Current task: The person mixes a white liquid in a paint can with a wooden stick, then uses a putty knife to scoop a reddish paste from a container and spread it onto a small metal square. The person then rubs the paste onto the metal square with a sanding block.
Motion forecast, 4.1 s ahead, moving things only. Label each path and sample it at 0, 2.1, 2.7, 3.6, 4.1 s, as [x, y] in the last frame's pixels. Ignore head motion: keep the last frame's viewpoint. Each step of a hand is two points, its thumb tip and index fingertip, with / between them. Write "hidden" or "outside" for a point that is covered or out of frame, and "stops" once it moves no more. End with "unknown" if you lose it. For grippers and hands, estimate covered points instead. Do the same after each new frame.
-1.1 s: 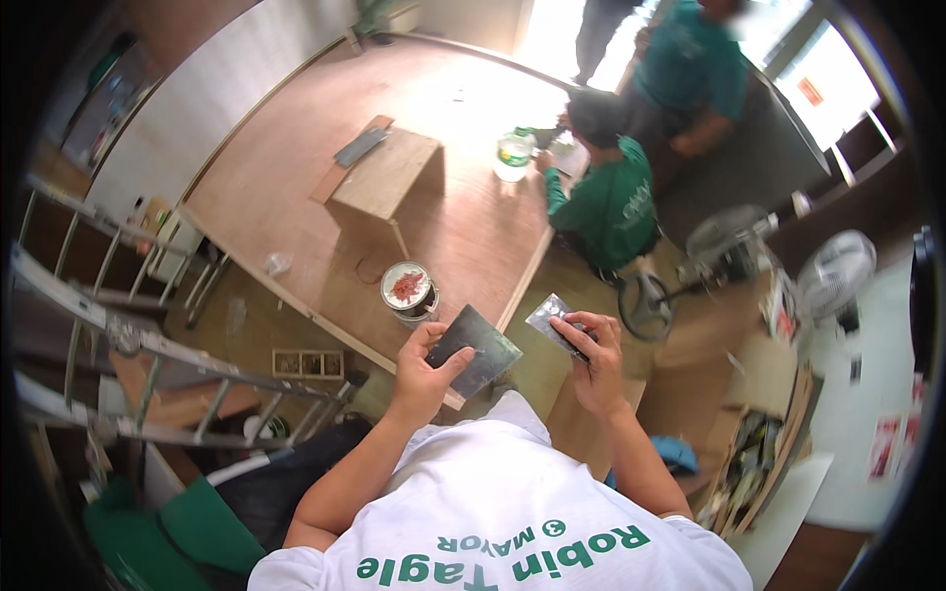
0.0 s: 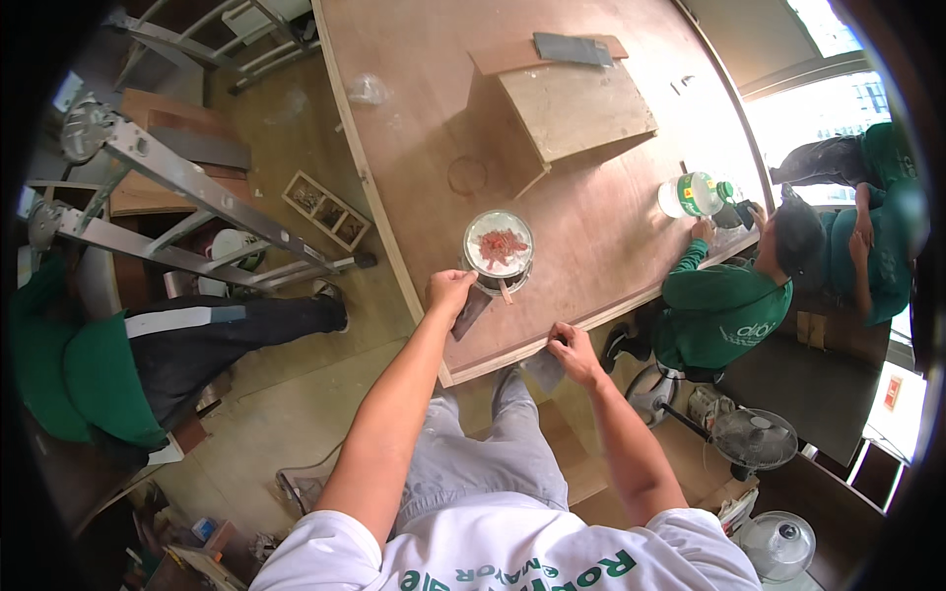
dark square metal scraper plate: [470, 310] [429, 308] [432, 304] [465, 295] [488, 286]
shiny square metal scraper blade: [544, 368] [506, 319] [515, 319] [581, 360] [581, 391]
wooden stirring stick: [506, 291] [496, 263] [514, 267] [540, 277] [544, 288]
left hand: [471, 270]/[469, 281] [416, 303]/[424, 300] [417, 303]/[425, 296] [454, 276]/[457, 277] [466, 263]/[482, 272]
right hand: [550, 347]/[552, 343] [499, 275]/[500, 273] [509, 269]/[512, 271] [581, 301]/[570, 303] [581, 338]/[572, 331]

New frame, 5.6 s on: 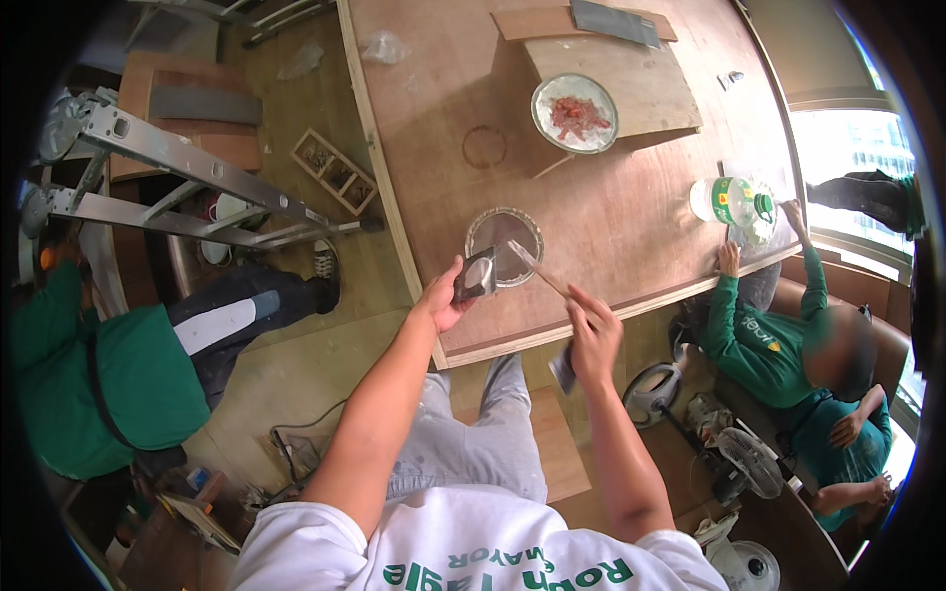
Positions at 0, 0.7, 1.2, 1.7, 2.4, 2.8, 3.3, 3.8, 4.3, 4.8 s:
dark square metal scraper plate: [475, 278] [429, 296] [416, 307] [405, 307] [442, 270] [451, 281] [454, 282] [456, 281] [457, 284] [471, 303]
shiny square metal scraper blade: [565, 366] [627, 265] [607, 189] [517, 325] [536, 308] [507, 269] [501, 268] [507, 267] [522, 284] [512, 300]
round can lid with reddish paste: [575, 114] [575, 114] [580, 114] [500, 243] [493, 248] stops
wooden stirring stick: [544, 275] [544, 255] stops
left hand: [457, 254]/[470, 267] [411, 271]/[429, 285] [398, 280]/[418, 292] [387, 283]/[407, 294] [420, 252]/[439, 259] [428, 262]/[446, 270] [431, 263]/[449, 270] [432, 262]/[451, 270] [431, 262]/[452, 269] [451, 278]/[472, 287]
right hand: [572, 306]/[570, 290] [619, 217]/[603, 231] [601, 150]/[594, 155] [521, 277]/[520, 280] [532, 306]/[538, 291] [516, 283]/[509, 261] [507, 277]/[506, 258] [510, 275]/[505, 263] [523, 296]/[505, 276] [535, 327]/[493, 307]

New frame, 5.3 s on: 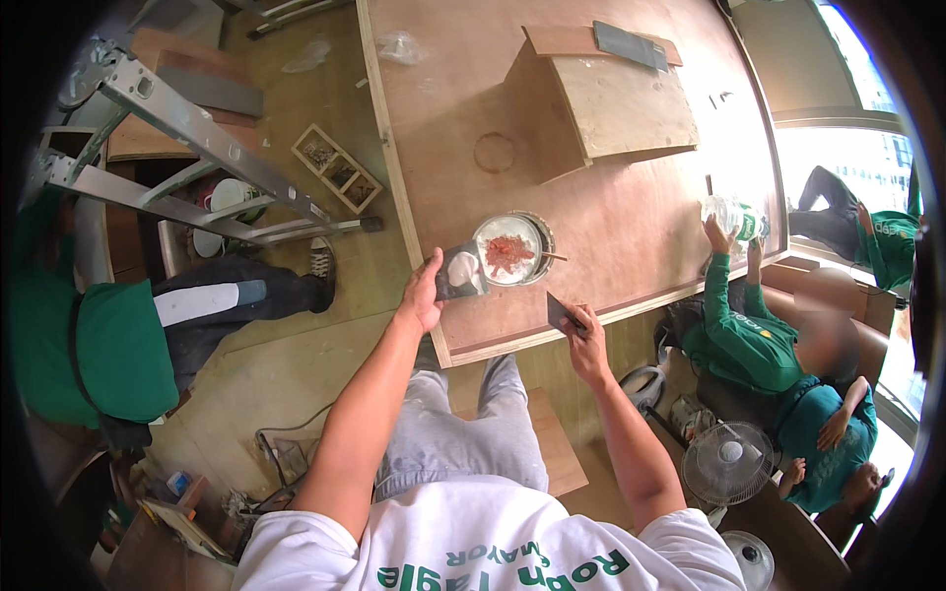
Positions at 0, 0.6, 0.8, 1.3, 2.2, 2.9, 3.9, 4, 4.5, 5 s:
dark square metal scraper plate: [460, 270] [467, 265] [452, 263] [502, 388] [277, 578] [225, 569] [155, 555] [146, 547] [130, 536] [98, 506]
shiny square metal scraper blade: [563, 315] [575, 356] [594, 360] [594, 356] [249, 547] [180, 523] [123, 514] [115, 511] [100, 497] [86, 436]
left hand: [437, 248]/[452, 255] [446, 241]/[457, 247] [432, 245]/[445, 250] [453, 385]/[485, 369] [267, 581]/[263, 572] [224, 578]/[216, 565] [160, 563]/[154, 556] [152, 555]/[146, 549] [133, 541]/[129, 537] [100, 512]/[97, 505]
right hand: [563, 321]/[558, 305] [575, 352]/[575, 347] [599, 358]/[595, 352] [598, 378]/[597, 348] [276, 547]/[250, 556] [186, 525]/[170, 515] [126, 516]/[119, 508] [114, 510]/[114, 506] [94, 490]/[97, 490] [82, 434]/[84, 433]

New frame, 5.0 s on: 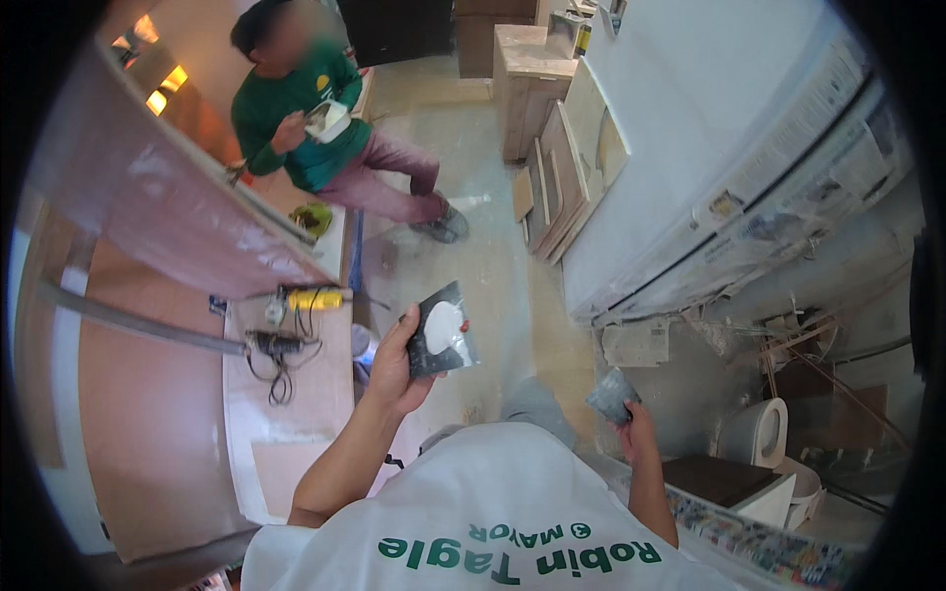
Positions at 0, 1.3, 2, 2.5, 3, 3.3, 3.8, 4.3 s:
dark square metal scraper plate: [442, 331] [441, 15] outside outside outside outside outside [650, 20]
shiny square metal scraper blade: [613, 396] [504, 52] [510, 30] [516, 34] [530, 41] [527, 37] [534, 33] [588, 30]
left hand: [410, 305]/[444, 308] [422, 8]/[435, 12] outside outside outside outside outside [652, 14]/[656, 21]
right hand: [629, 397]/[621, 396] [506, 48]/[504, 51] [512, 26]/[514, 32] [519, 32]/[523, 37] [530, 37]/[533, 45] [527, 34]/[529, 41] [536, 30]/[537, 39] [588, 29]/[590, 33]

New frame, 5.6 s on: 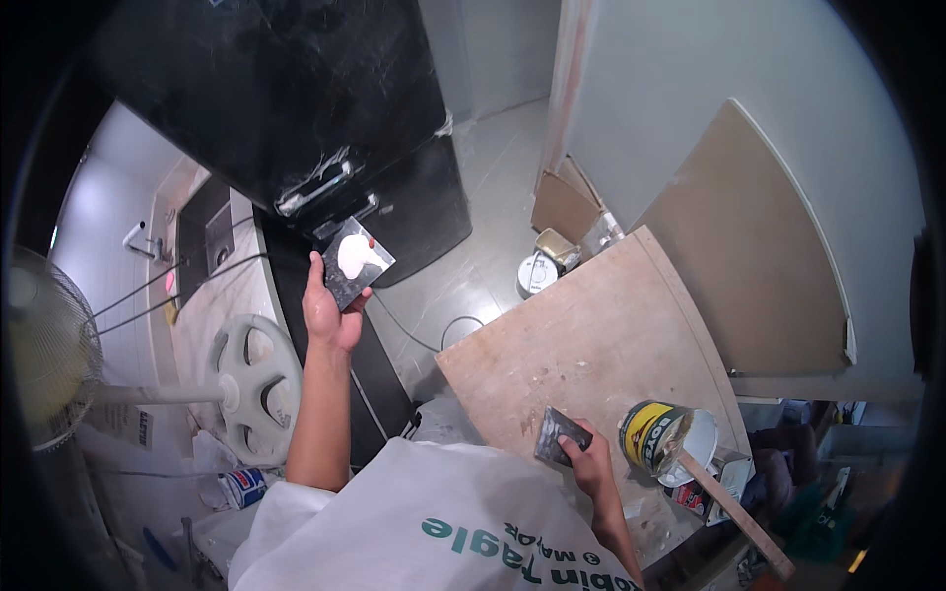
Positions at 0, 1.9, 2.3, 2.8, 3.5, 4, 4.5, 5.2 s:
dark square metal scraper plate: [355, 263] [471, 15] outside [494, 6] outside [501, 13] [510, 41] [484, 4]
shiny square metal scraper blade: [562, 439] [509, 45] [519, 17] outside outside [531, 7] [556, 35] outside
left hand: [316, 252]/[350, 240] [424, 8]/[461, 6] [451, 0]/[479, 3] outside outside [473, 3]/[502, 11] [501, 20]/[521, 32] outside/[495, 0]
right hand: [564, 438]/[562, 429] [513, 44]/[533, 37] [523, 10]/[538, 5] [515, 9]/outside [528, 4]/outside [525, 24]/outside [567, 26]/[551, 31] [536, 9]/outside

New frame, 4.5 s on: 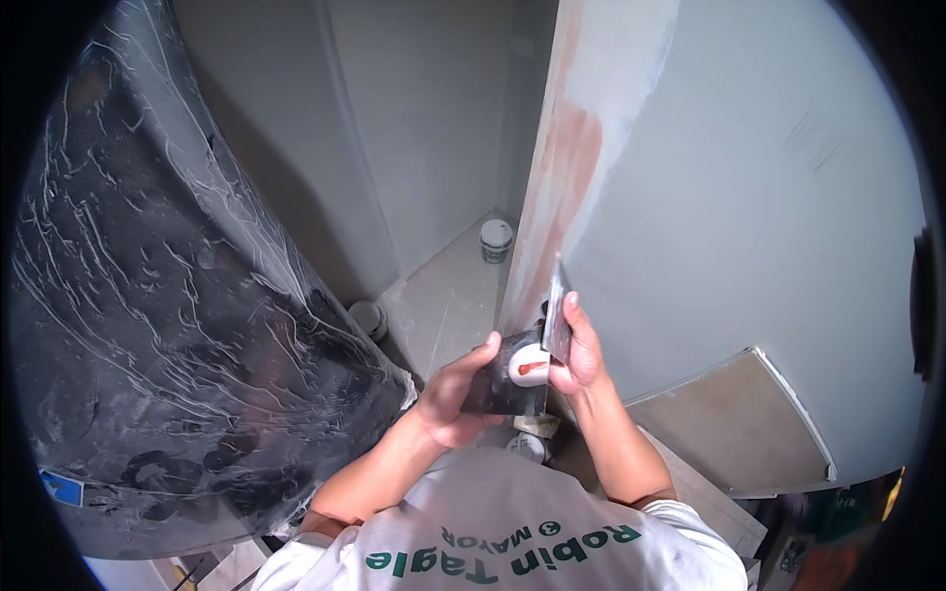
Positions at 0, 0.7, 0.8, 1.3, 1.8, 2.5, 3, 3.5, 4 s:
dark square metal scraper plate: [511, 374] [466, 324] [465, 328] [464, 343] [478, 351] [489, 337] [480, 334] [465, 337] [464, 337]
shiny square metal scraper blade: [556, 309] [538, 295] [542, 305] [518, 311] [530, 325] [567, 306] [543, 335] [529, 333] [537, 302]
left hand: [488, 328]/[521, 346] [439, 307]/[476, 299] [442, 310]/[477, 300] [451, 324]/[481, 313] [462, 328]/[493, 323] [445, 319]/[485, 307] [471, 351]/[481, 311] [441, 318]/[479, 303] [445, 321]/[474, 304]
right hand: [573, 296]/[544, 293] [555, 334]/[519, 319] [554, 338]/[519, 322] [550, 357]/[496, 342] [558, 358]/[501, 345] [580, 314]/[554, 286] [555, 337]/[548, 295] [546, 353]/[508, 351] [559, 327]/[514, 320]

